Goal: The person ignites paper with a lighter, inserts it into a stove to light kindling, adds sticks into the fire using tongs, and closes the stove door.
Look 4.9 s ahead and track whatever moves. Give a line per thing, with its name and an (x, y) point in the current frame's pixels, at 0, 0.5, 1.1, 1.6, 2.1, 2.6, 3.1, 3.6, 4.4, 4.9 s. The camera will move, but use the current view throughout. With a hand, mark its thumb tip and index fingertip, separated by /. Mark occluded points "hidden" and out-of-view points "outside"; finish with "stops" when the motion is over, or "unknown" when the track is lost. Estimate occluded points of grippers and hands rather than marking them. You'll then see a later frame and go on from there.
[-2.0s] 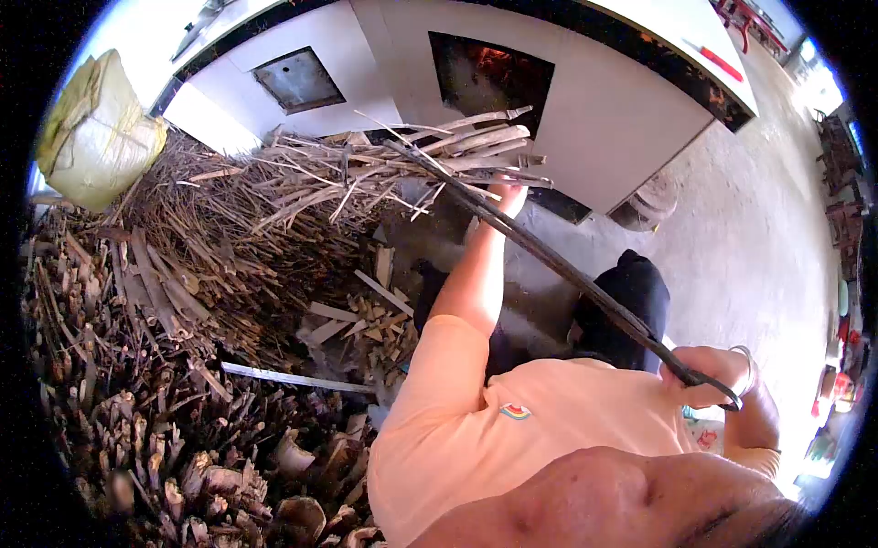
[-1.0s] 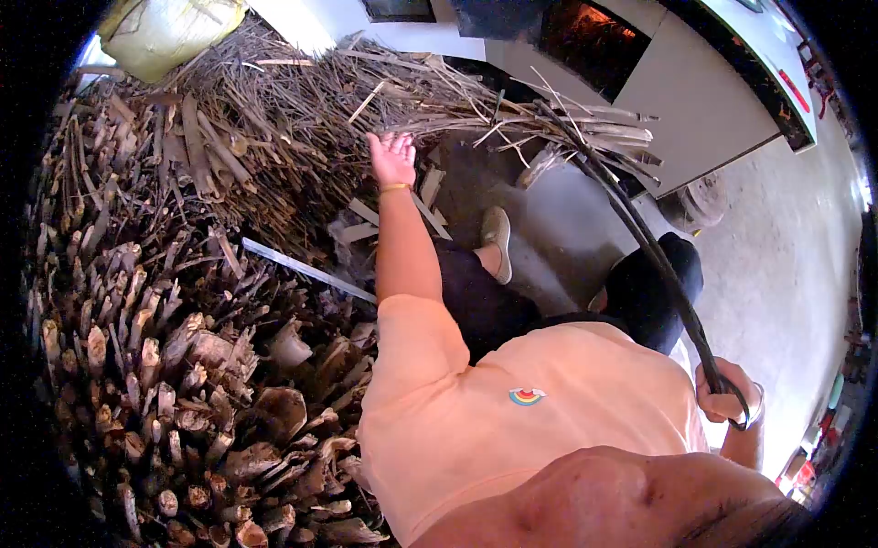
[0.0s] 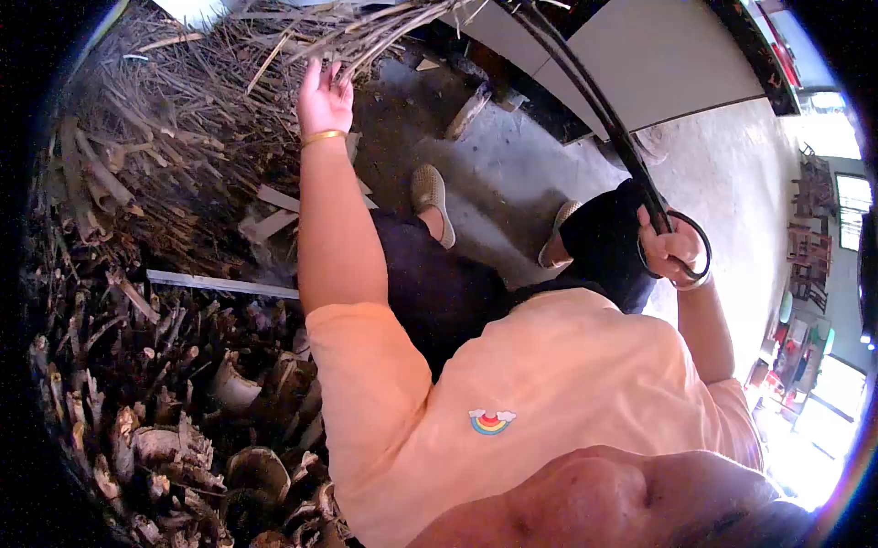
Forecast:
black metal fire tongs: (609, 123) (595, 103) (628, 96) (599, 54) (595, 48) (625, 59) (591, 32) (593, 22) outside outside
bundle of thin dry sticks: (418, 16) (387, 25) (439, 7) outside outside outside hidden hidden hidden hidden
left hand: (311, 61)/(324, 60) (343, 31)/(345, 34) (424, 25)/(422, 29) (466, 5)/(466, 9) (499, 1)/outside (518, 2)/outside outside outside outside outside/(431, 1)
right hand: (659, 244)/(643, 223) (630, 191)/(617, 181) (663, 186)/(646, 170) (631, 120)/(617, 113) (611, 114)/(607, 109) (648, 133)/(639, 128) (625, 86)/(609, 79) (629, 71)/(612, 66) outside (561, 36)/(556, 51)

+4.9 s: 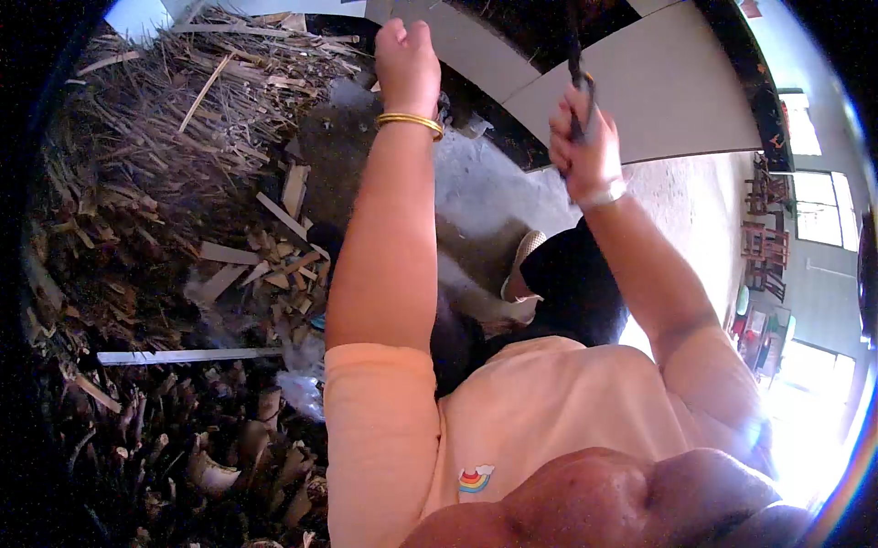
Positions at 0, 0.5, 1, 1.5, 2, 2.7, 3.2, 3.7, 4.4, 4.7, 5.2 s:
black metal fire tongs: (573, 41) (654, 173) (609, 92) (582, 48) (613, 96) (683, 167) (607, 52) (627, 80) (665, 177) (638, 99) (612, 44)
left hand: (425, 24)/(407, 23) (623, 192)/(619, 211) (633, 145)/(631, 145) (604, 77)/(603, 94) (641, 152)/(612, 167) (685, 232)/(669, 226) (618, 80)/(617, 93) (651, 114)/(629, 124) (677, 263)/(671, 242) (655, 148)/(656, 171) (595, 73)/(612, 108)
right hand: (575, 90)/(564, 107) (714, 265)/(659, 262) (635, 180)/(622, 186) (597, 92)/(596, 109) (638, 185)/(626, 192) (738, 247)/(700, 249) (623, 103)/(624, 107) (658, 134)/(636, 144) (698, 293)/(676, 283) (663, 198)/(655, 200) (623, 87)/(612, 109)

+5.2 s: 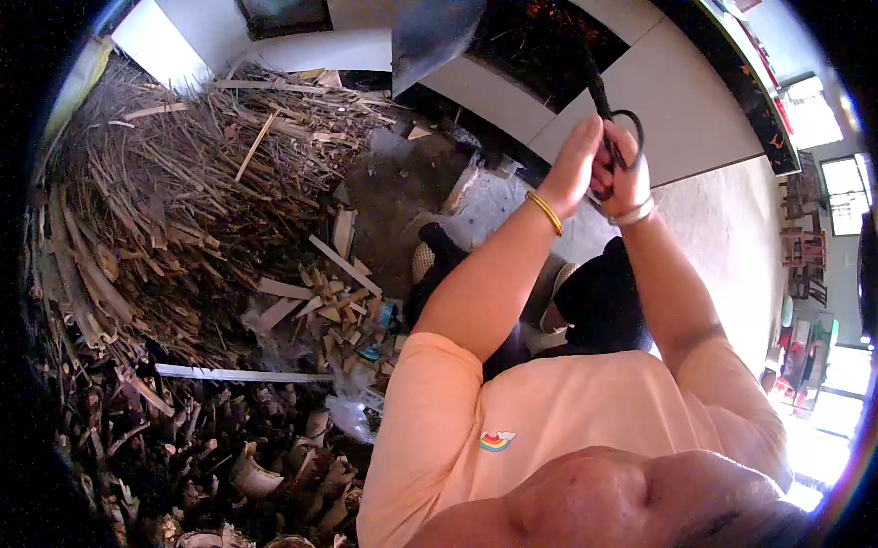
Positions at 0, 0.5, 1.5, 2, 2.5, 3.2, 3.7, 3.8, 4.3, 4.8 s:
black metal fire tongs: (597, 86) (655, 181) (605, 125) (647, 219) (620, 247) (650, 239) (625, 232) (619, 228) (620, 217) (623, 220)
bundle of thin dry sticks: (528, 38) (571, 50) hidden hidden hidden hidden hidden hidden hidden hidden
square metal stove door: (432, 37) (432, 37) hidden hidden hidden (558, 89) (563, 86) (556, 83) (548, 59) (548, 59)
left hand: (585, 117)/(607, 145) (681, 248)/(686, 243) (658, 173)/(658, 200) (687, 338)/(673, 310) (680, 347)/(677, 309) (679, 335)/(658, 322) (657, 280)/(646, 305) (653, 283)/(639, 301) (661, 291)/(636, 288) (657, 291)/(641, 290)
right hand: (612, 125)/(604, 148) (706, 252)/(677, 267) (666, 170)/(645, 186) (714, 305)/(682, 293) (700, 313)/(678, 298) (706, 298)/(665, 304) (668, 305)/(640, 322) (660, 309)/(634, 322) (662, 309)/(641, 309) (665, 305)/(641, 305)

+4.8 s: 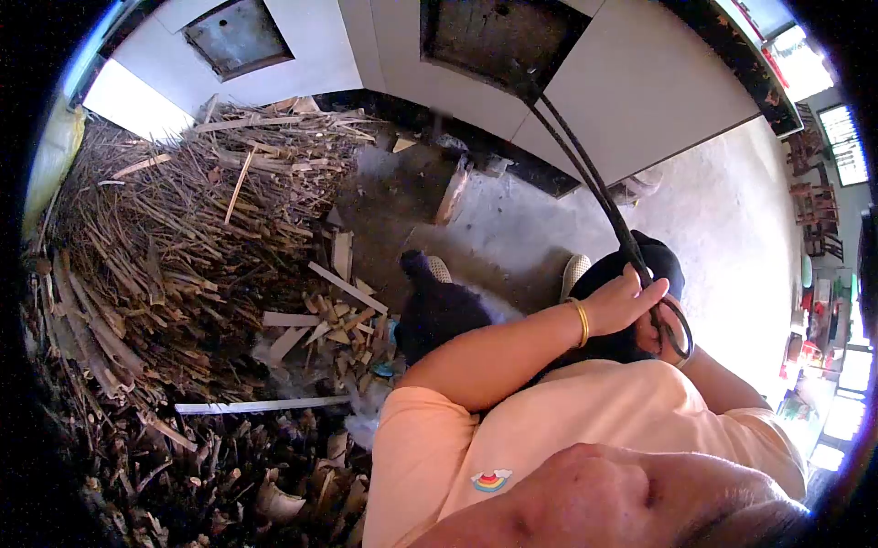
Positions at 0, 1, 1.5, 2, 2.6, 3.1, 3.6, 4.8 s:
left hand: (657, 286)/(642, 285) (662, 288)/(644, 277) (664, 288)/(642, 278) (662, 286)/(633, 280) (663, 286)/(637, 282) (665, 286)/(622, 272) stops
right hand: (666, 302)/(642, 303) (666, 302)/(643, 303) (664, 302)/(645, 306) (665, 302)/(646, 304) (664, 302)/(645, 308) (674, 290)/(653, 322) stops

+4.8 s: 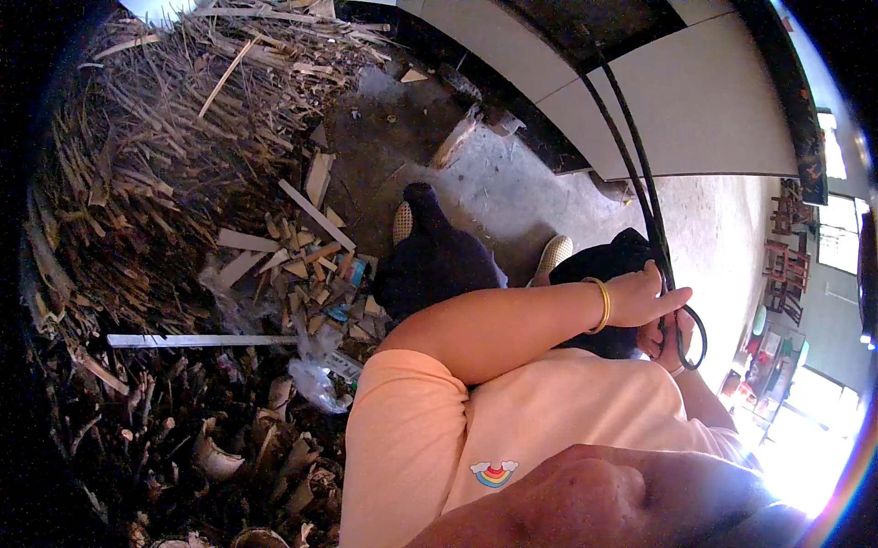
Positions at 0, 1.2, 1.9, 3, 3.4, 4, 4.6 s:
left hand: (686, 294)/(638, 268) (688, 295)/(638, 267) (686, 295)/(637, 267) (687, 293)/(639, 269) (686, 293)/(641, 267) (687, 295)/(641, 270) (703, 300)/(660, 283)
right hand: (688, 309)/(656, 330) (685, 306)/(656, 320) (687, 302)/(656, 327) (685, 306)/(655, 324) (687, 305)/(658, 319) (690, 303)/(658, 320) (712, 307)/(674, 340)

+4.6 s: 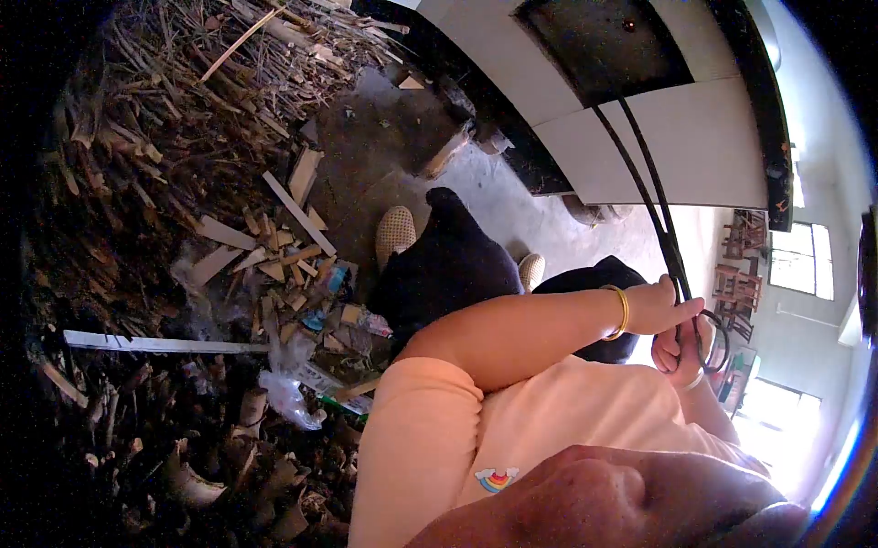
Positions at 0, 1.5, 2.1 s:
black metal fire tongs: (667, 240) (626, 239) (591, 157)
square metal stove door: (606, 44) (582, 25) (599, 34)
left hand: (700, 305)/(657, 294) (609, 86)/(586, 74) (621, 47)/(610, 57)
right hand: (703, 311)/(673, 339) (637, 234)/(636, 272) (620, 139)/(612, 141)

